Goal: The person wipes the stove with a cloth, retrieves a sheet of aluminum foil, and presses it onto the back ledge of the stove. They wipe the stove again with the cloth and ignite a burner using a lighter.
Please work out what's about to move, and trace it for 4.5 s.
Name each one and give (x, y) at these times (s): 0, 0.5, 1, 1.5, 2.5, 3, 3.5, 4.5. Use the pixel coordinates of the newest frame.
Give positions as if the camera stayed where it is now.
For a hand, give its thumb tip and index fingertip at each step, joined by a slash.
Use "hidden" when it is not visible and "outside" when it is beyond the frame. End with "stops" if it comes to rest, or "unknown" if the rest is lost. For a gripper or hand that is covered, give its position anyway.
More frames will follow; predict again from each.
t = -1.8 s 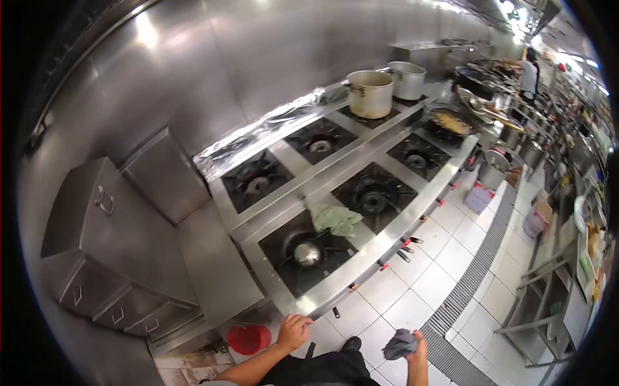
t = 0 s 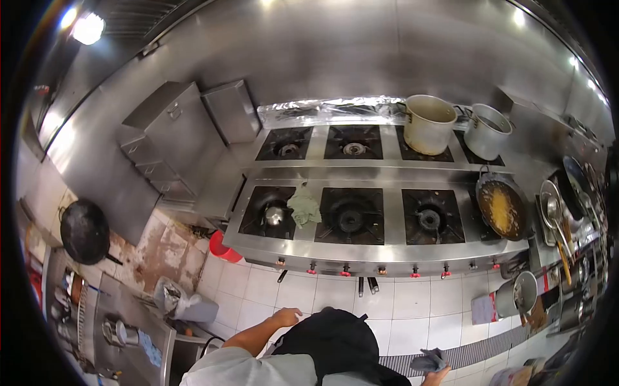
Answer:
gray cloth: (428, 362) (374, 302) (307, 258) (299, 272) (374, 143) (341, 119) (325, 138) (272, 201)
left hand: (297, 318)/(301, 314) (277, 290)/(274, 285) (256, 242)/(241, 237) (257, 242)/(243, 236) (239, 241)/(239, 258) (243, 247)/(239, 262) unknown
right hand: (449, 358)/(440, 350) (361, 296)/(366, 293) (304, 246)/(304, 249) (295, 254)/(297, 264) (374, 139)/(382, 137) (341, 125)/(339, 120) unknown

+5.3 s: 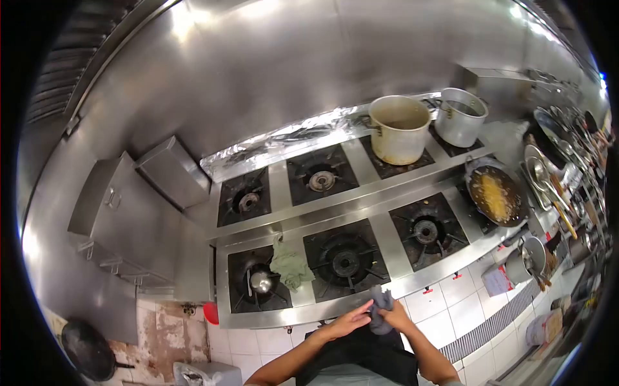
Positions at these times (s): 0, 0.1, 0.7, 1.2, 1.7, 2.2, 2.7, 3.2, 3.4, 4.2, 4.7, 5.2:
gray cloth: (380, 310) (399, 315) outside outside outside outside (496, 379) (529, 339) (555, 340) (519, 309) (412, 270) hidden
left hand: (364, 312)/(366, 300) (363, 321)/(366, 305) (377, 369)/(385, 357) (407, 376)/(413, 365) (436, 373)/(435, 365) (470, 270)/(468, 272) unknown
right hand: (379, 310)/(383, 297) (402, 319)/(404, 310) outside outside outside outside unknown

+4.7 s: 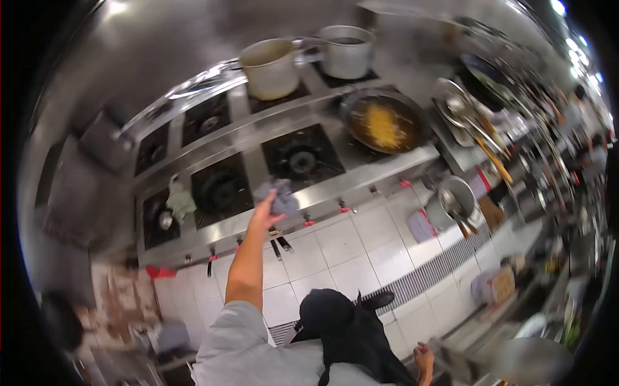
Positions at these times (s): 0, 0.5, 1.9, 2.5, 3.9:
green stove lighter: hidden hidden hidden (343, 165) (217, 126)
left hand: (273, 191)/(274, 195) (307, 271)/(297, 265) (248, 274)/(249, 271) (257, 246)/(265, 248) (270, 232)/(273, 227)
right hand: (416, 347)/(419, 341) outside (494, 363)/(502, 356) (346, 159)/(339, 165) (218, 122)/(214, 125)

